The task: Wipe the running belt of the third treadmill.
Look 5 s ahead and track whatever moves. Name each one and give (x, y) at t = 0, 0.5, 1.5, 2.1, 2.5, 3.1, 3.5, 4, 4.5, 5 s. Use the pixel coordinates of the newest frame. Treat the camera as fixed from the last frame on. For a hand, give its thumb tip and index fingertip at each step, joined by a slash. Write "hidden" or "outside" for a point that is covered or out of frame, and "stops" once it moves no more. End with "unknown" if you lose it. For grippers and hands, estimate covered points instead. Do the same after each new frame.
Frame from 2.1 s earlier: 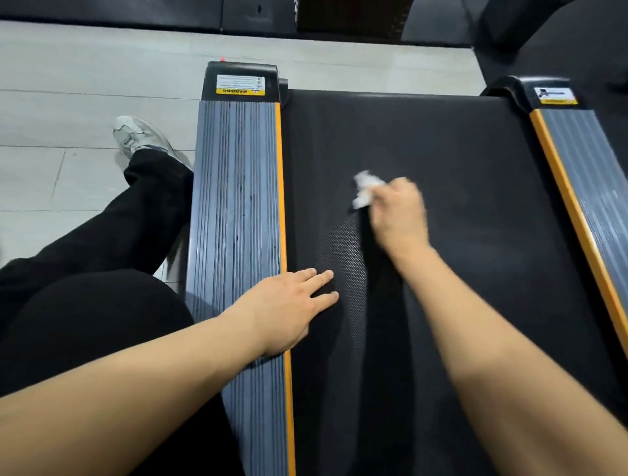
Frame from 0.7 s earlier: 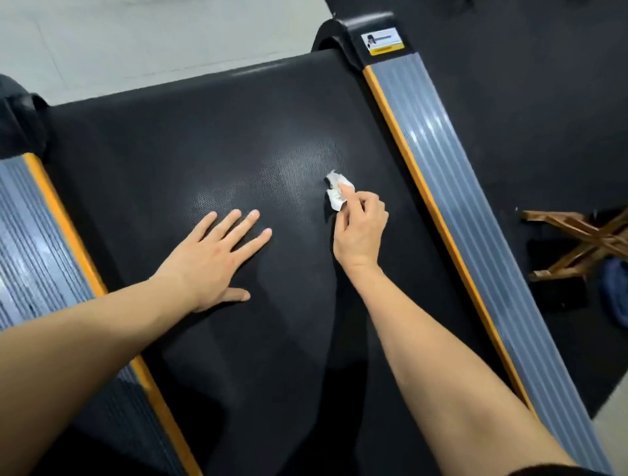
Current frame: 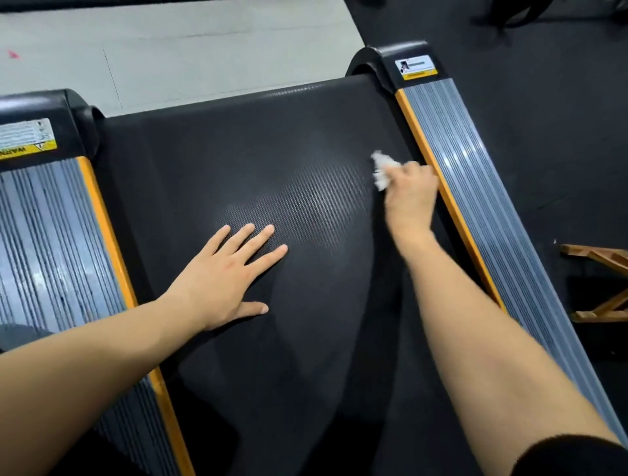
crumpled white wet wipe: (384, 170) (370, 154) (341, 112) (361, 84) (285, 104) (224, 114) (110, 178) (130, 223) (136, 257) (147, 271)
left hand: (271, 308)/(281, 244) (266, 249)/(264, 168) (264, 237)/(249, 146) (263, 236)/(248, 146) (234, 220)/(239, 152) (100, 195)/(106, 179) (85, 185)/(82, 144) (113, 213)/(135, 179) (117, 225)/(132, 192) (117, 225)/(132, 192)
right hand: (395, 177)/(384, 169) (381, 163)/(374, 155) (354, 121)/(349, 120) (379, 89)/(374, 89) (298, 110)/(286, 100) (241, 125)/(237, 124) (138, 191)/(130, 186) (149, 237)/(141, 231) (161, 272)/(152, 262) (169, 287)/(163, 277)

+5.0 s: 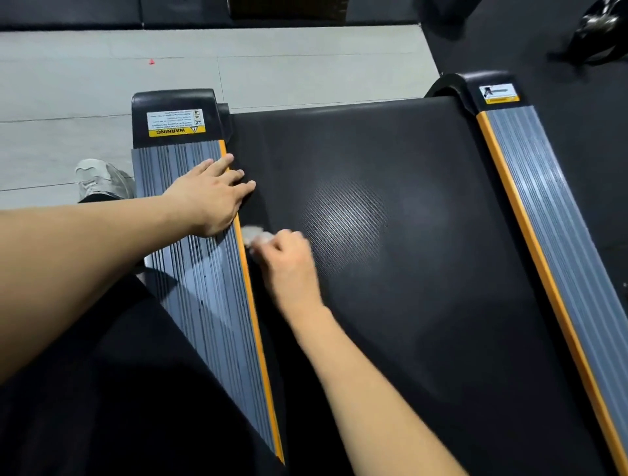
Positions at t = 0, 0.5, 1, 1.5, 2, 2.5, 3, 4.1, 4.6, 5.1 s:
crumpled white wet wipe: (256, 237) (290, 233) (380, 132) (402, 113) (393, 100) (426, 96) (368, 104) (251, 114) (263, 105) (363, 96)
left hand: (241, 196)/(252, 173) (240, 202)/(254, 173) (280, 171)/(275, 158) (330, 150)/(336, 119) (329, 152)/(336, 120) (330, 152)/(337, 124) (290, 184)/(309, 135) (274, 189)/(289, 151) (269, 191)/(285, 163) (286, 170)/(294, 141)
right hand: (271, 253)/(267, 244) (303, 246)/(300, 239) (392, 143)/(392, 140) (411, 125)/(406, 113) (405, 97)/(395, 98) (435, 95)/(427, 97) (363, 99)/(369, 106) (261, 113)/(251, 115) (276, 114)/(271, 111) (374, 112)/(359, 103)

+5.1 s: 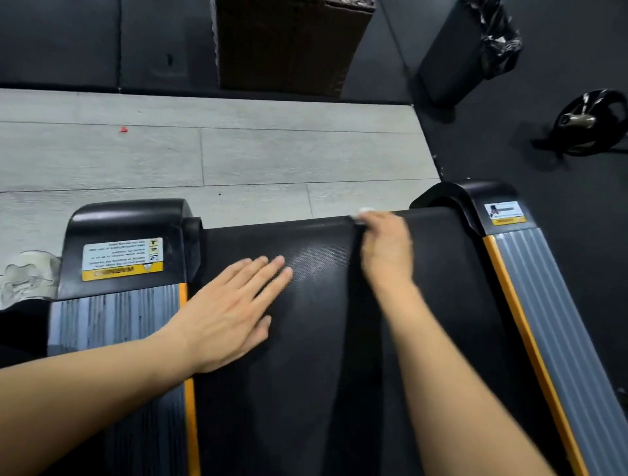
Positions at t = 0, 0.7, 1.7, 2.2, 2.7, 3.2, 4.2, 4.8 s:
crumpled white wet wipe: (361, 215) (400, 215) (230, 265) (206, 342) (245, 310) (353, 288) (327, 357) (219, 319)
left hand: (266, 317)/(278, 272) (299, 314)/(294, 262) (172, 334)/(194, 283) (169, 293)/(192, 247) (197, 343)/(211, 314) (300, 423)/(333, 356) (279, 420)/(313, 355) (135, 348)/(153, 294)
right hand: (374, 235)/(356, 220) (421, 236)/(405, 218) (248, 287)/(230, 272) (214, 367)/(196, 352) (268, 323)/(252, 310) (370, 305)/(353, 288) (344, 390)/(329, 362) (241, 344)/(225, 325)

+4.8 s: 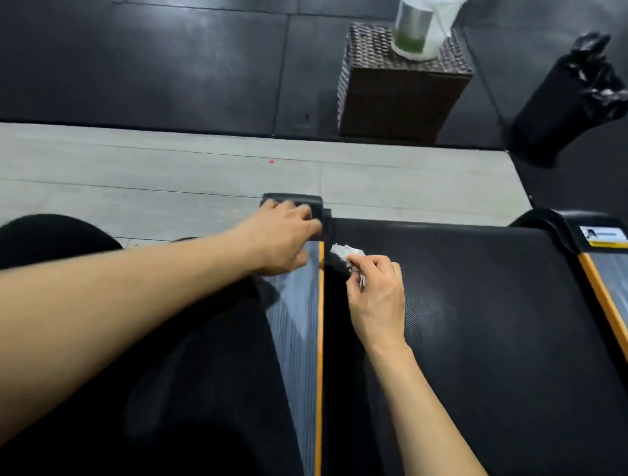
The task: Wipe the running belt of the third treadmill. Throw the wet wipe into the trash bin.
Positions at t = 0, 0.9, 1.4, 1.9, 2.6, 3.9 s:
crumpled white wet wipe: (348, 257) (191, 27) outside outside outside outside
left hand: (311, 250)/(319, 228) (144, 17)/(154, 5) outside outside outside outside
right hand: (359, 277)/(352, 261) (196, 36)/(192, 27) outside outside outside outside

